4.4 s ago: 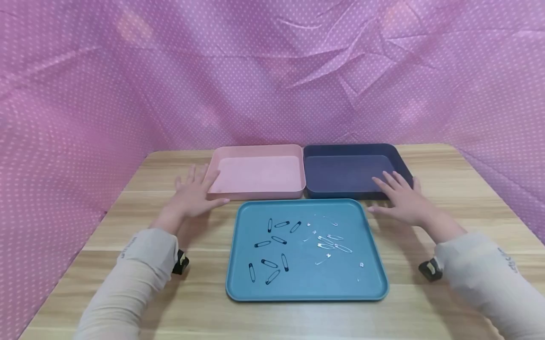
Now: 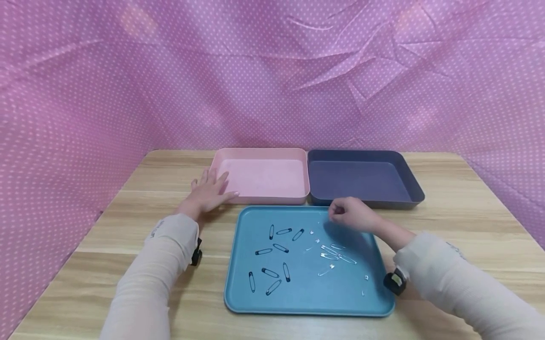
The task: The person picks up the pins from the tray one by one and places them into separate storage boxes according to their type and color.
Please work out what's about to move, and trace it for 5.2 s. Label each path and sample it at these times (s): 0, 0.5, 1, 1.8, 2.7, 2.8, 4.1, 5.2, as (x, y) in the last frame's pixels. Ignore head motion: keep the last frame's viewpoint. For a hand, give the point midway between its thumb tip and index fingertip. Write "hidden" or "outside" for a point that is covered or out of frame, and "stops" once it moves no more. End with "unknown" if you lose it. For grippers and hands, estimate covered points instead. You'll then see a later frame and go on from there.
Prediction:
silver safety pin: (324, 218) (312, 200) (306, 196) (293, 181) (279, 178) (278, 178) (269, 184) (269, 185)
right hand: (327, 218) (313, 204) (308, 197) (294, 183) (279, 179) (278, 179) (270, 183) (278, 176)

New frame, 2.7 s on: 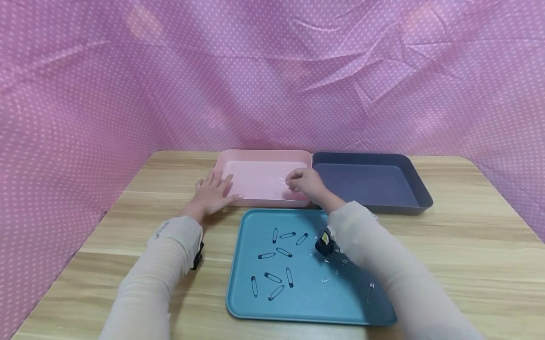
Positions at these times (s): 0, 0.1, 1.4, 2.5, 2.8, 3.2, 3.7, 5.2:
silver safety pin: (284, 181) (282, 181) (273, 187) stops
right hand: (283, 182) (282, 182) (274, 186) (282, 179) (291, 182) (295, 189) (307, 204) (344, 238)

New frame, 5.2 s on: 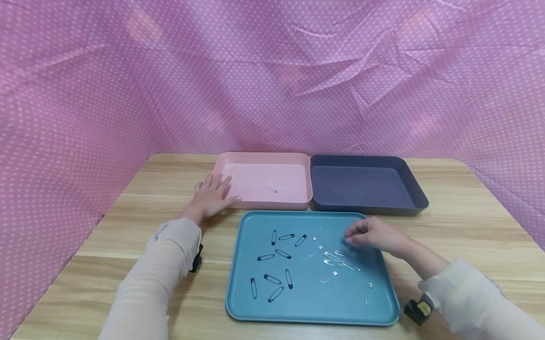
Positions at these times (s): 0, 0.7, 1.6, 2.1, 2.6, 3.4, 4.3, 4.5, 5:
silver safety pin: (342, 253) (342, 253) (339, 251) (335, 246) (327, 227) (315, 209) (295, 197) (292, 193) (285, 189)
right hand: (342, 239) (341, 252) (341, 252) (338, 247) (330, 231) (316, 214) (296, 199) (291, 195) (283, 190)

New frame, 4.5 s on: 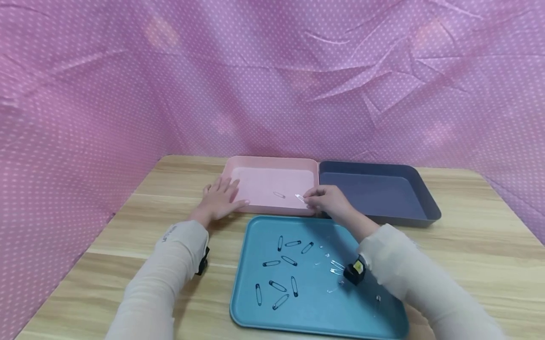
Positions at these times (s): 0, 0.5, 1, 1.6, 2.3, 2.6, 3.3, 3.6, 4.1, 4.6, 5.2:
silver safety pin: (301, 198) (294, 193) (284, 188) stops
right hand: (300, 200) (292, 194) (284, 189) (286, 189) (285, 187) (287, 187) (297, 188) (303, 190) (310, 199) (318, 213) (322, 227)

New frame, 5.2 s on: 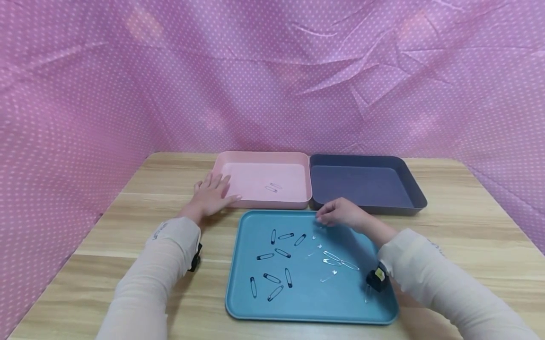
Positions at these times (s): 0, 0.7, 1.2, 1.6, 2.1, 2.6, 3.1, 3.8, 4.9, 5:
silver safety pin: (318, 239) (318, 239) (317, 238) (316, 236) (308, 224) (302, 209) (301, 195) (282, 181) (275, 178) (276, 178)
right hand: (313, 219) (313, 228) (316, 232) (316, 234) (309, 225) (303, 212) (301, 199) (283, 185) (275, 179) (277, 179)

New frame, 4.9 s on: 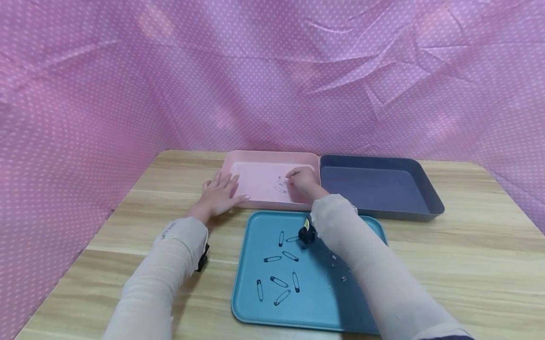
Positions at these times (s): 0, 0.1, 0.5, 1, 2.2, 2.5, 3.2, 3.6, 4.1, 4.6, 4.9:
right hand: (284, 179) (286, 179) (288, 181) (290, 179) (299, 189) (306, 198) (329, 223) (342, 238) (354, 255) (358, 266) (356, 270)

